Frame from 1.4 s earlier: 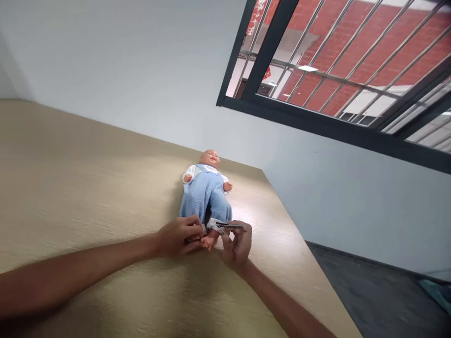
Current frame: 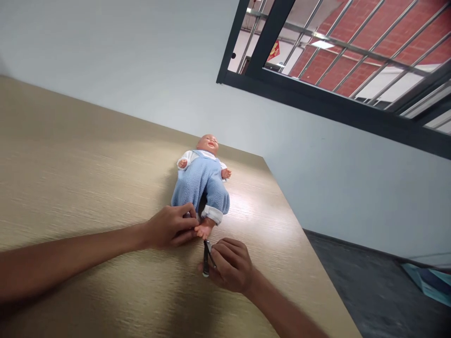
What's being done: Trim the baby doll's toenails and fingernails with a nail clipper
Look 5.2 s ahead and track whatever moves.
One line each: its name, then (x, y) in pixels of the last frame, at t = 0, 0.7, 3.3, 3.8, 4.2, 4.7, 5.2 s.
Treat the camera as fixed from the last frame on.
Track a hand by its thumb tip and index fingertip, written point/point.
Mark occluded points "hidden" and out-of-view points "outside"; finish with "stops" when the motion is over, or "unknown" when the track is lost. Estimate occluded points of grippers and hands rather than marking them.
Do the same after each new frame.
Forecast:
right hand: (203, 260)/(206, 258) (202, 263)/(208, 259) (212, 275)/(210, 263) (209, 268)/(207, 259) unknown

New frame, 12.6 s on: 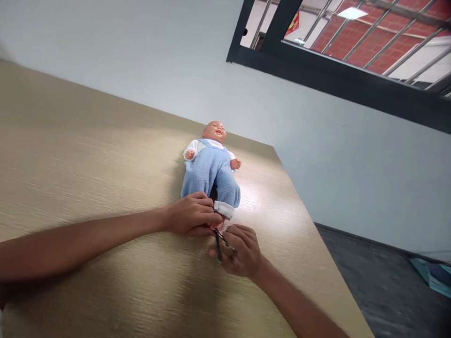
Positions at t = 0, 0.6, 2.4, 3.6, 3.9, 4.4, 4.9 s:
metal nail clipper: (219, 244) (217, 245) (204, 241) (217, 241) (218, 239) (220, 239) (219, 244)
baby doll in blue overalls: (211, 170) (211, 171) (223, 167) (212, 170) stops
left hand: (217, 232)/(216, 226) (218, 232)/(216, 226) (220, 223)/(234, 227) (208, 233)/(218, 228) (211, 231)/(213, 227) (217, 231)/(214, 228) (218, 234)/(217, 231)
right hand: (217, 251)/(220, 238) (212, 251)/(214, 241) (207, 243)/(208, 241) (214, 247)/(216, 234) (212, 242)/(219, 232) (215, 242)/(217, 235) (216, 245)/(216, 239)

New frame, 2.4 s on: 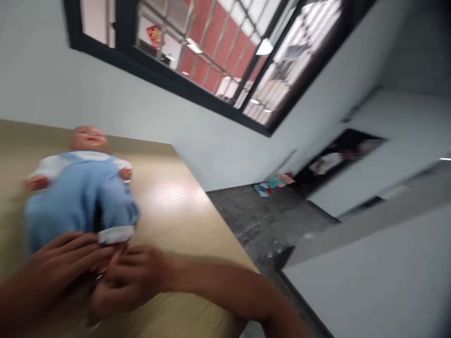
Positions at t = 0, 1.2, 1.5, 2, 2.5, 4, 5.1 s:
metal nail clipper: (97, 296) (96, 293) (99, 289) (104, 285) (103, 292) (122, 257) (93, 292)
baby doll in blue overalls: (83, 192) (77, 199) (74, 201) (74, 202) (73, 202) (77, 204) (69, 201)
left hand: (98, 265)/(119, 257) (92, 286)/(106, 268) (94, 281)/(96, 274) (102, 276)/(100, 272) (102, 279)/(103, 275) (103, 290)/(108, 269) (99, 281)/(104, 269)
right hand: (100, 296)/(106, 290) (90, 307)/(95, 284) (89, 301)/(101, 277) (97, 294)/(99, 282) (95, 300)/(99, 288) (109, 277)/(116, 268) (91, 300)/(96, 275)

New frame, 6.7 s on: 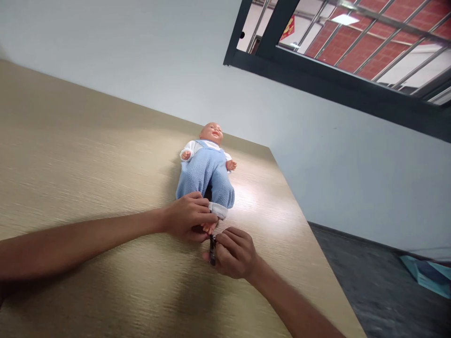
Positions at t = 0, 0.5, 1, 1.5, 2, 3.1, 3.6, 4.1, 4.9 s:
metal nail clipper: (213, 249) (213, 248) (214, 247) (214, 247) (214, 247) (252, 228) (258, 210) (268, 209) (264, 216)
baby doll in blue overalls: (206, 171) (206, 171) (206, 171) (206, 171) (206, 170) (208, 177) (205, 222) stops
left hand: (208, 232)/(211, 226) (208, 232)/(210, 226) (209, 232)/(210, 226) (208, 231)/(210, 226) (208, 231)/(209, 227) (213, 250)/(214, 247) unknown
right hand: (206, 254)/(216, 255) (208, 255)/(217, 253) (208, 256)/(216, 245) (211, 257)/(216, 249) (209, 256)/(215, 250) (255, 239)/(252, 227) (276, 206)/(262, 207) (274, 209)/(264, 208) (262, 219)/(259, 214)

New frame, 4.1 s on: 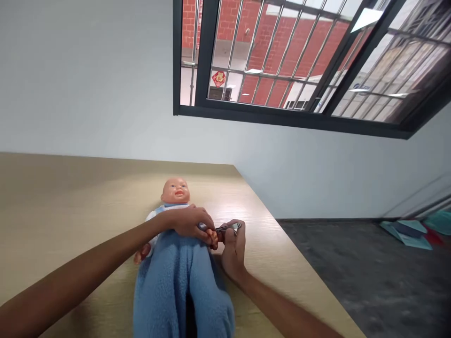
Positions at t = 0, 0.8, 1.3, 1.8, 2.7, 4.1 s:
metal nail clipper: (228, 228) (225, 237) (224, 240) (222, 244) (215, 245) (207, 250)
baby doll in blue overalls: (180, 258) (174, 261) (173, 260) stops
left hand: (210, 242)/(211, 238) (209, 231)/(207, 234) (209, 237)/(203, 235) (208, 240)/(202, 238) (203, 239)/(199, 240) (202, 238)/(198, 238)
right hand: (231, 227)/(227, 228) (223, 241)/(222, 235) (223, 245)/(221, 240) (218, 249)/(217, 243) (208, 251)/(210, 245) (203, 253)/(204, 247)

